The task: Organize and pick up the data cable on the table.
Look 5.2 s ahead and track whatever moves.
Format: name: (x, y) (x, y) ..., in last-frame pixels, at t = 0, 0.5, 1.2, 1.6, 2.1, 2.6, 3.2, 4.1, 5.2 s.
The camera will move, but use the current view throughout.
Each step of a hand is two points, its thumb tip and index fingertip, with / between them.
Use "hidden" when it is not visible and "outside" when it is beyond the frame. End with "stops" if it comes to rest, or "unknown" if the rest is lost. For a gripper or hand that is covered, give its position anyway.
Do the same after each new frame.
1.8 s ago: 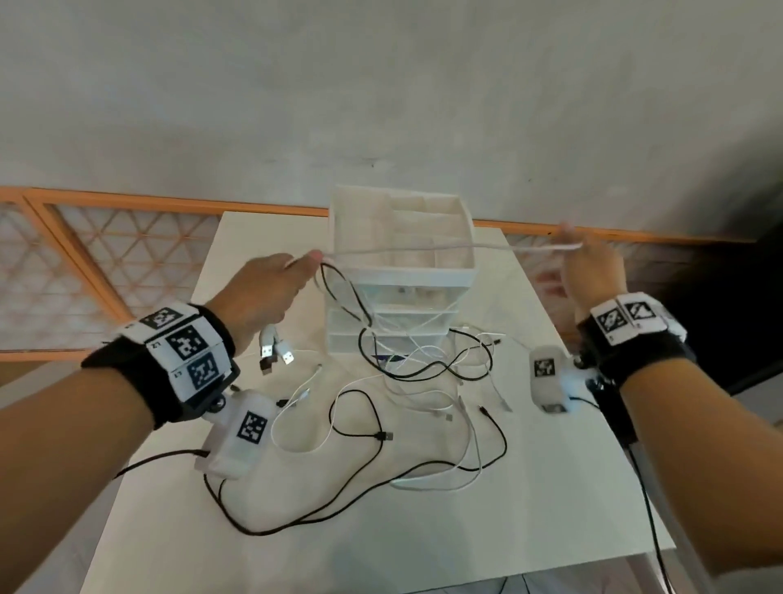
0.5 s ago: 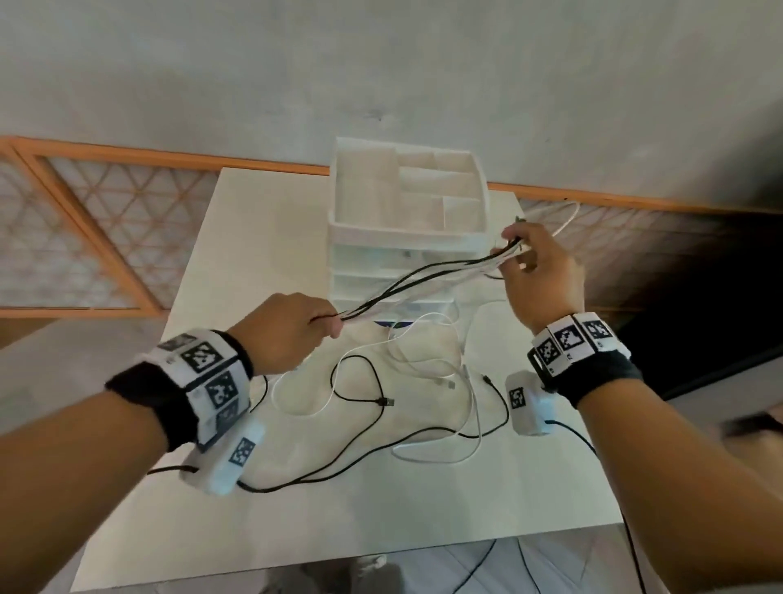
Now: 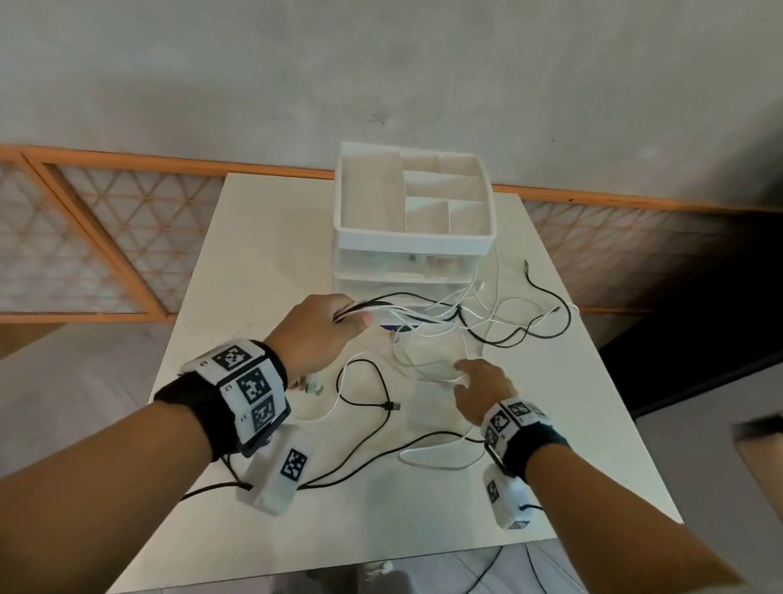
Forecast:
bundle of black and white cables: (422, 311) (381, 297) (419, 285) (383, 317) (391, 288) (411, 299) (417, 281) (403, 323) (388, 299)
flat white cable: (443, 456) (433, 414) hidden (504, 216) hidden hidden hidden hidden hidden
left hand: (367, 308)/(351, 332) (323, 291)/(325, 315) (404, 257)/(404, 276) (309, 333)/(301, 350) (377, 275)/(374, 297) (368, 285)/(370, 306) (357, 298)/(345, 323) (340, 336)/(328, 356) (371, 302)/(375, 320)
right hand: (456, 385)/(452, 363) (438, 312)/(433, 317) (478, 192)/(473, 186) (607, 170)/(610, 154) (405, 303)/(401, 278) (495, 249)/(494, 249) (513, 264)/(497, 258) (440, 371)/(449, 338) (398, 343)/(396, 347)

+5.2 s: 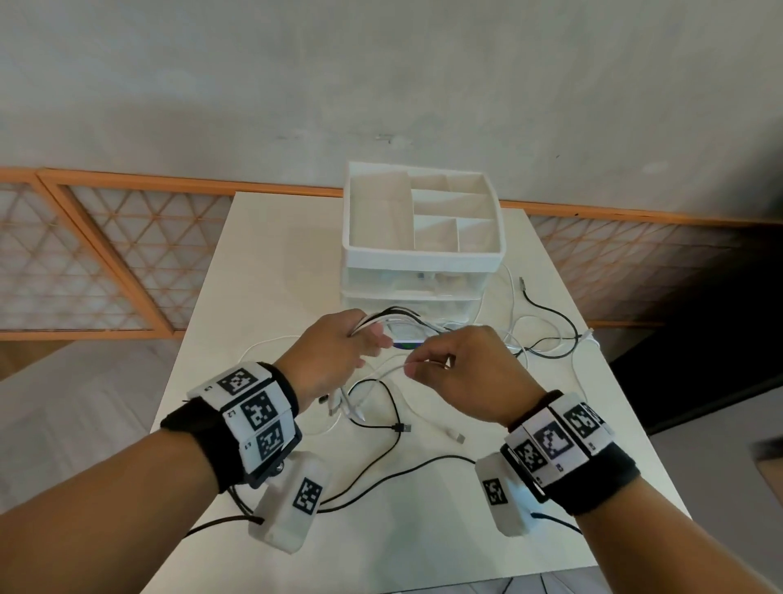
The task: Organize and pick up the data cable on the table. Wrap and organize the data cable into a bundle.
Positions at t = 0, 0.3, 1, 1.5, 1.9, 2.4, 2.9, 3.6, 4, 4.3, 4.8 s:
bundle of black and white cables: (398, 318) (394, 306) (401, 323) (436, 328) (407, 336) (400, 337) (384, 325) (408, 277) (426, 271) (413, 339) (422, 351)
white USB cable: (434, 424) (434, 424) (434, 424) (434, 424) (434, 424) (396, 378) (376, 344) hidden hidden hidden hidden
left hand: (381, 322)/(385, 340) (395, 310)/(387, 328) (356, 308)/(331, 332) (395, 337)/(402, 362) (362, 347)/(347, 366) (358, 352)/(363, 363) (369, 333)/(371, 346) (327, 305)/(308, 325) (333, 320)/(306, 336) (337, 317)/(336, 350) (369, 355)/(367, 378)
right hand: (409, 364)/(406, 368) (431, 334)/(429, 345) (523, 318)/(530, 263) (470, 323)/(466, 324) (445, 414)/(443, 404) (401, 393)/(402, 389) (376, 373)/(383, 349) (501, 265)/(501, 281) (526, 194)/(549, 191) (509, 357)/(503, 310) (454, 352)/(463, 348)

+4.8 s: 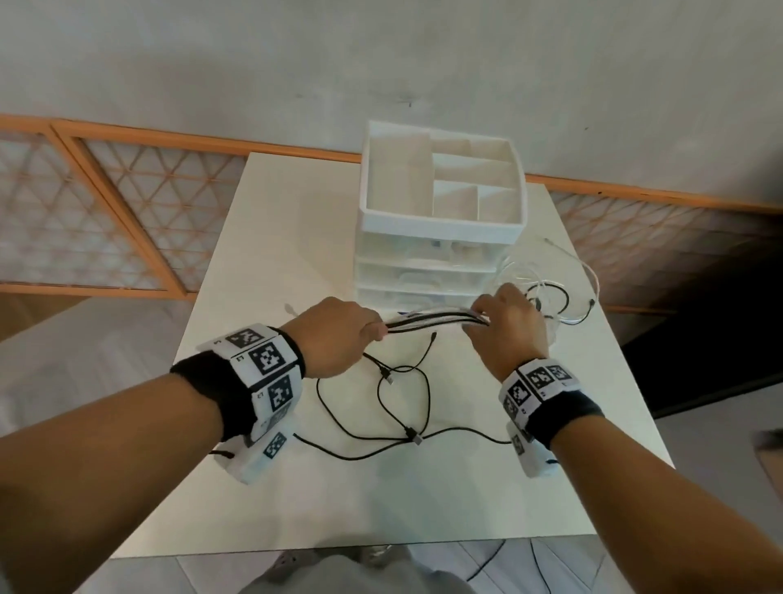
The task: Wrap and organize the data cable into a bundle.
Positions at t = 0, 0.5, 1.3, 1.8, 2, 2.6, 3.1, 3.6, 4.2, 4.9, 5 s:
bundle of black and white cables: (434, 320) (420, 330) (456, 338) (458, 330) (464, 334) (475, 318) (408, 295) (385, 327) (381, 316) (380, 315) (371, 304)
black USB cable: (382, 403) (382, 403) (382, 403) (382, 403) (412, 436) (385, 350) (374, 363) hidden hidden hidden hidden
long black cable: (447, 429) (447, 429) (447, 429) (405, 486) (428, 447) (428, 447) (428, 447) hidden hidden hidden hidden
left hand: (382, 319)/(379, 343) (406, 336)/(414, 320) (347, 372)/(368, 355) (374, 350)/(382, 359) (394, 407)/(404, 408) (385, 278)/(393, 289) (405, 247)/(404, 291) (390, 284)/(380, 284) (338, 215)/(370, 260) (401, 291)/(364, 288) (367, 266)/(333, 277)
right hand: (466, 323)/(475, 320) (421, 340)/(416, 345) (450, 342)/(436, 347) (452, 332)/(439, 341) (454, 335)/(439, 341) (464, 318)/(454, 329) (394, 297)/(382, 299) (368, 367)/(376, 337) (370, 353)/(364, 361) (359, 348)/(377, 314) (372, 335)/(390, 332)

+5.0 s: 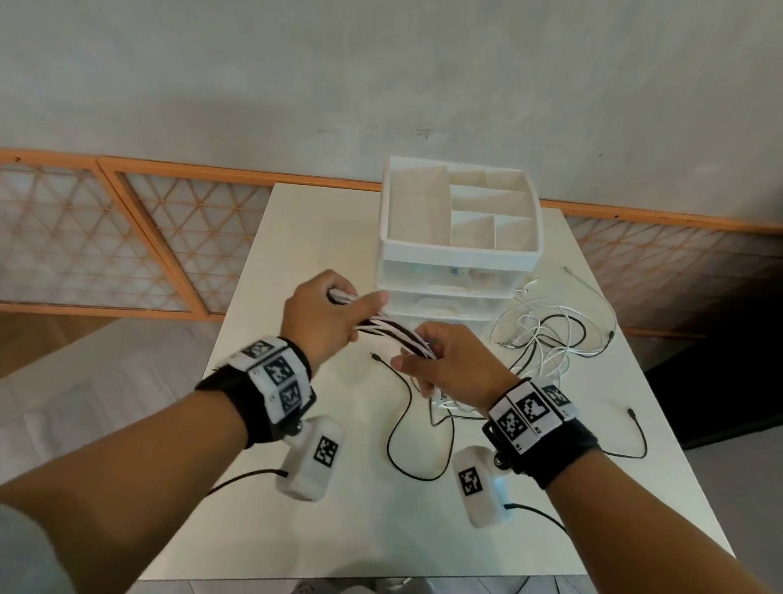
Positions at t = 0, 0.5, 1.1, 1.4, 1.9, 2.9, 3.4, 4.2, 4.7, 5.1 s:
bundle of black and white cables: (391, 331) (418, 339) (428, 310) (428, 306) (476, 292) (427, 343) (455, 342) (440, 313) (409, 310) (438, 278)
left hand: (388, 294)/(356, 304) (425, 297)/(393, 345) (427, 261)/(388, 295) (420, 263)/(398, 311) (416, 228)/(387, 270) (389, 277)/(352, 309) (378, 265)/(349, 306) (359, 237)/(358, 281) (385, 247)/(386, 283) (380, 243)/(370, 268)
right hand: (392, 361)/(410, 358) (395, 344)/(414, 328) (421, 334)/(431, 306) (423, 301)/(419, 296) (562, 293)/(564, 296) (471, 341)/(460, 348) (600, 214)/(606, 206) (545, 313)/(567, 257) (422, 324)/(432, 274) (491, 299)/(501, 300)

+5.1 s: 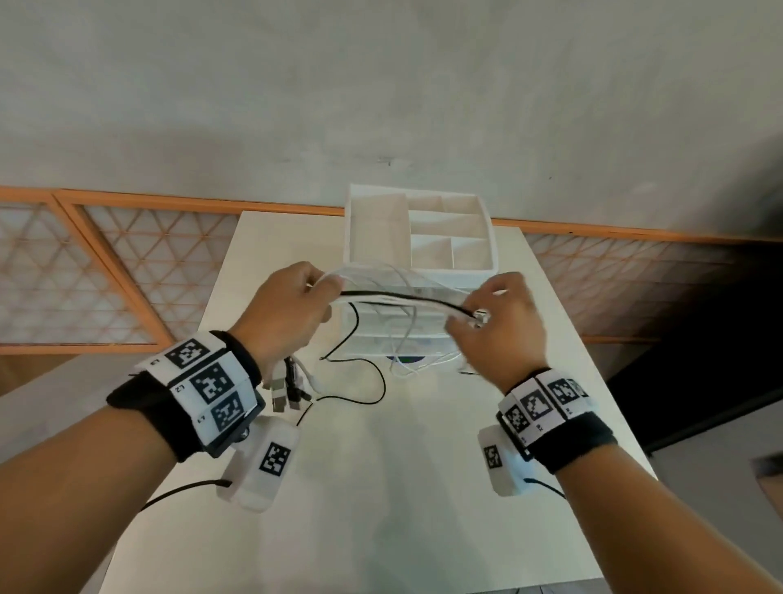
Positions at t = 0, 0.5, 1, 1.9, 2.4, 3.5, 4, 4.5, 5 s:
bundle of black and white cables: (398, 300) (429, 291) (393, 328) (401, 340) (386, 321) (431, 294) (427, 285) (417, 311) (428, 319)
left hand: (339, 269)/(330, 294) (336, 271)/(329, 288) (359, 283)/(339, 281) (352, 283)/(337, 308) (360, 287)/(359, 327) (375, 288)/(355, 322) (354, 280)/(323, 319) (386, 248)/(346, 286) (351, 294)/(320, 323)
right hand: (450, 317)/(459, 317) (568, 275)/(552, 250) (437, 327)/(438, 307) (492, 334)/(478, 301) (407, 327)/(394, 324) (495, 282)/(502, 280) (504, 260)/(511, 273) (478, 360)/(475, 376) (527, 263)/(551, 243)

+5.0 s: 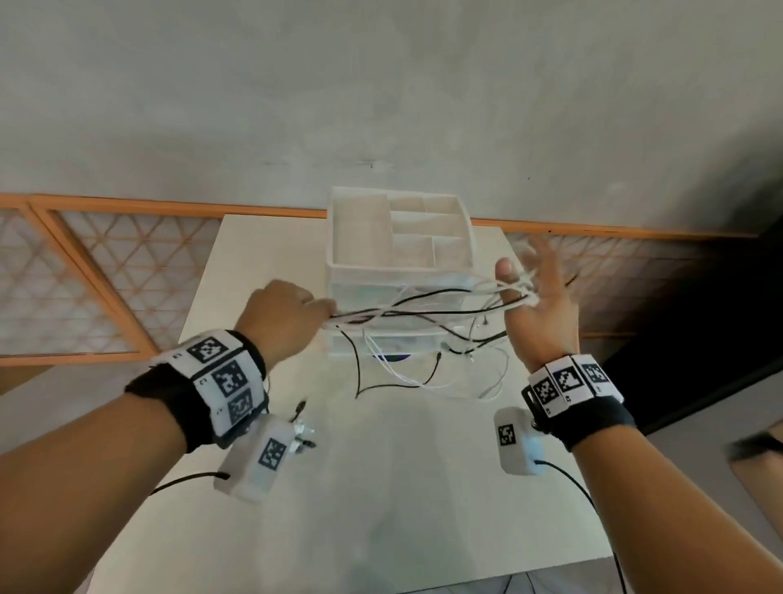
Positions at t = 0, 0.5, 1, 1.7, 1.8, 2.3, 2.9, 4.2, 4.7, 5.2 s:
bundle of black and white cables: (410, 315) (409, 326) (373, 304) (375, 309) (368, 305) (359, 309) (354, 303) (358, 318) (345, 318) (362, 328)
left hand: (334, 293)/(304, 322) (334, 307)/(303, 332) (297, 250)/(275, 295) (286, 248)/(263, 290) (296, 230)/(289, 275) (313, 210)/(319, 244) (347, 216)/(352, 254) (363, 256)/(315, 288) (308, 238)/(291, 270) (369, 242)/(344, 301)
right hand: (503, 259)/(526, 240) (530, 254)/(499, 271) (494, 310)/(501, 349) (483, 326)/(511, 310) (472, 349)/(496, 335) (539, 299)/(526, 310) (429, 294)/(417, 270) (512, 251)/(494, 264) (519, 342)/(503, 315) (369, 323)/(387, 333)

